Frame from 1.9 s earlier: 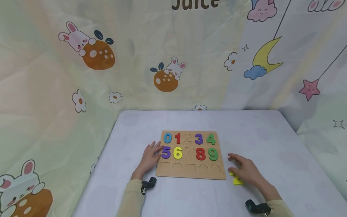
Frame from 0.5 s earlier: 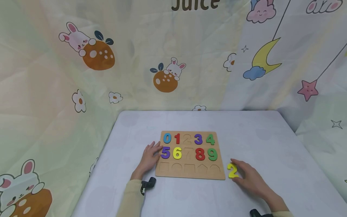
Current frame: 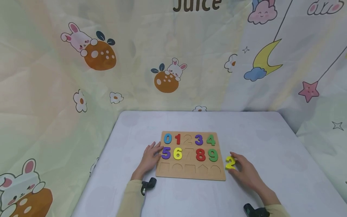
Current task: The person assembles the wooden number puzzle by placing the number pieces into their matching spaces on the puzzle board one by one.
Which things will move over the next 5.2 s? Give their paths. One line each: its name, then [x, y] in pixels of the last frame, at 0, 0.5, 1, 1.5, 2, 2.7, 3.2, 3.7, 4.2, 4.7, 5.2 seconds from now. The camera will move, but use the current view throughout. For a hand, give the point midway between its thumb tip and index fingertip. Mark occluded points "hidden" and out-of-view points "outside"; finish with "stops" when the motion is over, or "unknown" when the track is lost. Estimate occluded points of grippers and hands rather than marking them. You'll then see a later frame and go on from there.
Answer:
yellow number 2 piece: [230, 162] [224, 156] [216, 150] [209, 145] [202, 141] [194, 140] [191, 140] [188, 139] stops
right hand: [232, 163] [226, 157] [217, 150] [210, 146] [203, 142] [195, 140] [192, 139] [189, 139] [189, 139] [192, 138] [201, 138]

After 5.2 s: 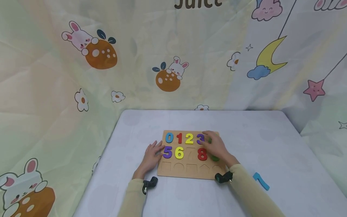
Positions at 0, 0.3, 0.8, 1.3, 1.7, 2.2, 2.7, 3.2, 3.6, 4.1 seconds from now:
right hand: [203, 138] [212, 139] [227, 141] [236, 148] [246, 153] [256, 160] [266, 165] [264, 173] [257, 180] [256, 182]

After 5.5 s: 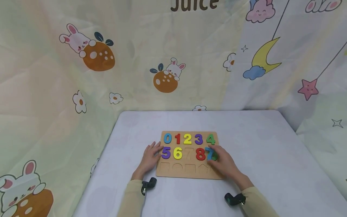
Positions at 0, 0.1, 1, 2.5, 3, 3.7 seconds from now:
blue number 7 piece: [210, 153] [207, 153] [192, 153] [189, 152] stops
right hand: [209, 154] [206, 154] [191, 153] [189, 152] [189, 152] [200, 148]

